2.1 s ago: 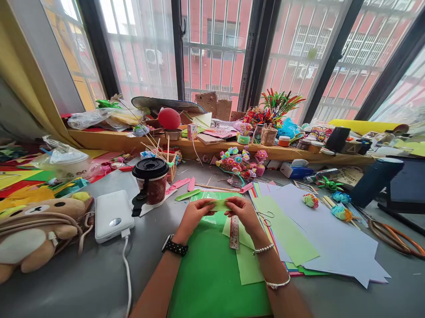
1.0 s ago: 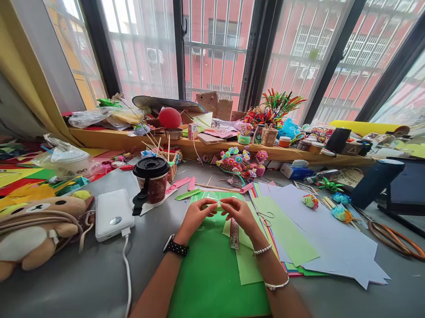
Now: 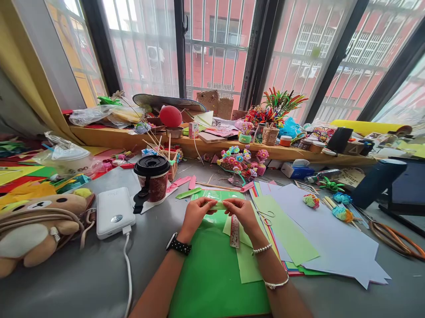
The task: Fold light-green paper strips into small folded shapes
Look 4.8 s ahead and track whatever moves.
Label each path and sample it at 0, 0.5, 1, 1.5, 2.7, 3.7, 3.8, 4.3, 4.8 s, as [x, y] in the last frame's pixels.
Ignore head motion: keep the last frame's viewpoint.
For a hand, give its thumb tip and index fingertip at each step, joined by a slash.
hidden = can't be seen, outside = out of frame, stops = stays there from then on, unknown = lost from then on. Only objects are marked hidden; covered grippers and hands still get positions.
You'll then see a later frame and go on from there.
narrow folded light-green paper strip: [220, 205] [219, 205] [221, 204] [219, 203] [218, 195] [218, 193] [218, 193] [216, 194] [215, 195]
left hand: [218, 201]/[217, 203] [217, 200]/[216, 203] [216, 200]/[216, 202] [214, 199]/[213, 200] [220, 207]/[214, 193] stops

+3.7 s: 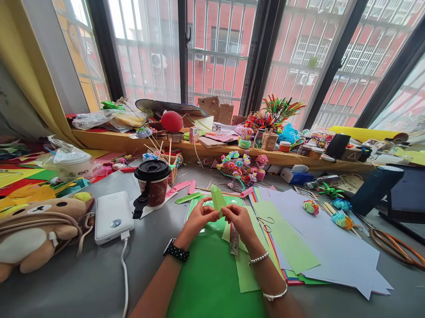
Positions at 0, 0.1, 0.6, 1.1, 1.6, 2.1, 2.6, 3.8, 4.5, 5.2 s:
narrow folded light-green paper strip: [218, 199] [218, 198] [216, 199] [215, 201] [213, 199] [218, 206] [219, 207] [219, 210] stops
left hand: [221, 211]/[215, 200] [221, 212]/[215, 200] [221, 213]/[214, 199] [221, 213]/[214, 201] [222, 211]/[216, 202] [210, 203]/[209, 202] [212, 205]/[212, 203] [217, 209]/[217, 207] stops
right hand: [223, 208]/[222, 214] [223, 208]/[223, 214] [222, 210]/[222, 215] [227, 203]/[223, 211] [223, 208]/[221, 211] [227, 207]/[227, 209] [227, 207]/[226, 206] [224, 207]/[222, 208] stops

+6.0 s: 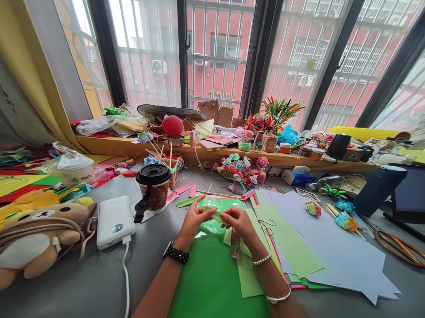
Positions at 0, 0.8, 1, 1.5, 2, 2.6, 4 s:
narrow folded light-green paper strip: [215, 214] [212, 209] [211, 212] [222, 224] [221, 213] stops
left hand: [216, 209]/[210, 198] [214, 209]/[204, 196] [216, 210]/[206, 196] [225, 225]/[217, 202] [219, 215]/[216, 211] [218, 213]/[218, 214] [217, 217]/[222, 214]

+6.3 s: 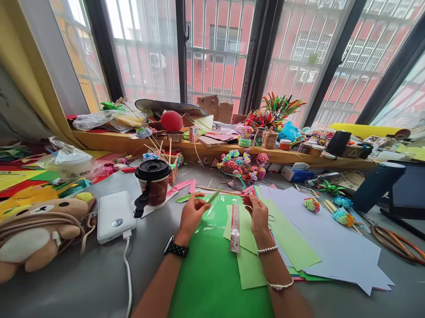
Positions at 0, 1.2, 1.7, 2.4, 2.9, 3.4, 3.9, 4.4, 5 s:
narrow folded light-green paper strip: [214, 197] [195, 201] stops
small light-green paper sheet: [243, 229] [246, 227] [221, 211] [224, 212] [225, 202] [226, 203] [229, 198] [220, 198] [217, 199]
small pink patterned ruler: [235, 229] [236, 226] [231, 216] hidden hidden hidden hidden hidden hidden
left hand: [210, 205]/[203, 197] [230, 235]/[236, 221] [210, 216]/[215, 205] [222, 225]/[219, 206] [209, 209]/[215, 203] [208, 200]/[209, 192] [203, 196]/[205, 199] [211, 200]/[210, 206] [210, 199]/[212, 204]
right hand: [247, 195]/[242, 197] [239, 200]/[240, 197] [231, 214]/[235, 202] [229, 215]/[235, 203] [241, 196]/[235, 201] [235, 199]/[233, 195] [238, 198]/[235, 195] [232, 201]/[228, 195] [233, 213]/[219, 195]

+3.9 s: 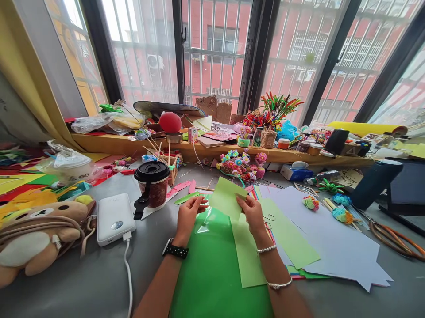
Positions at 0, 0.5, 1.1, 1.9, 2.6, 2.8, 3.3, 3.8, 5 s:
small light-green paper sheet: [228, 198] [219, 198] [216, 200] [225, 218] [226, 217] [224, 216] [224, 216] [224, 222] [218, 205]
left hand: [203, 197]/[205, 199] [210, 201]/[210, 206] [210, 199]/[212, 204] [222, 211]/[219, 216] [223, 211]/[222, 215] [220, 208]/[220, 213] [219, 208]/[220, 212] [218, 208]/[218, 209] [214, 203]/[214, 205]
right hand: [237, 198]/[234, 195] [232, 200]/[228, 195] [232, 213]/[218, 195] [226, 205]/[223, 205] [227, 205]/[225, 206] [227, 205]/[224, 206] [226, 207]/[227, 210] [225, 208]/[225, 210] [224, 208]/[224, 212]

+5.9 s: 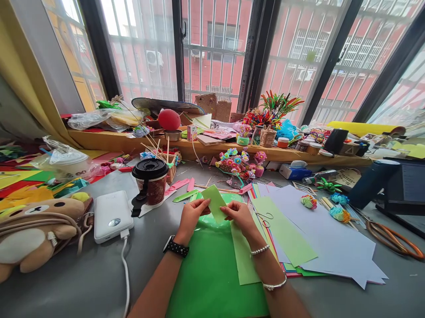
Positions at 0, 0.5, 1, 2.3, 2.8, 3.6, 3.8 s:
small light-green paper sheet: [216, 203] [216, 202] [221, 202] [221, 196] [221, 197] [221, 198] [217, 196]
left hand: [212, 201]/[213, 203] [216, 206]/[214, 209] [219, 208]/[219, 211] [219, 207]/[219, 208] [222, 210]/[221, 212] [221, 210]/[220, 213] [219, 208]/[218, 211]
right hand: [221, 208]/[227, 213] [225, 208]/[227, 211] [224, 208]/[227, 211] [224, 206]/[226, 209] [226, 203]/[229, 207] [239, 195]/[240, 195] [242, 193]/[242, 193]

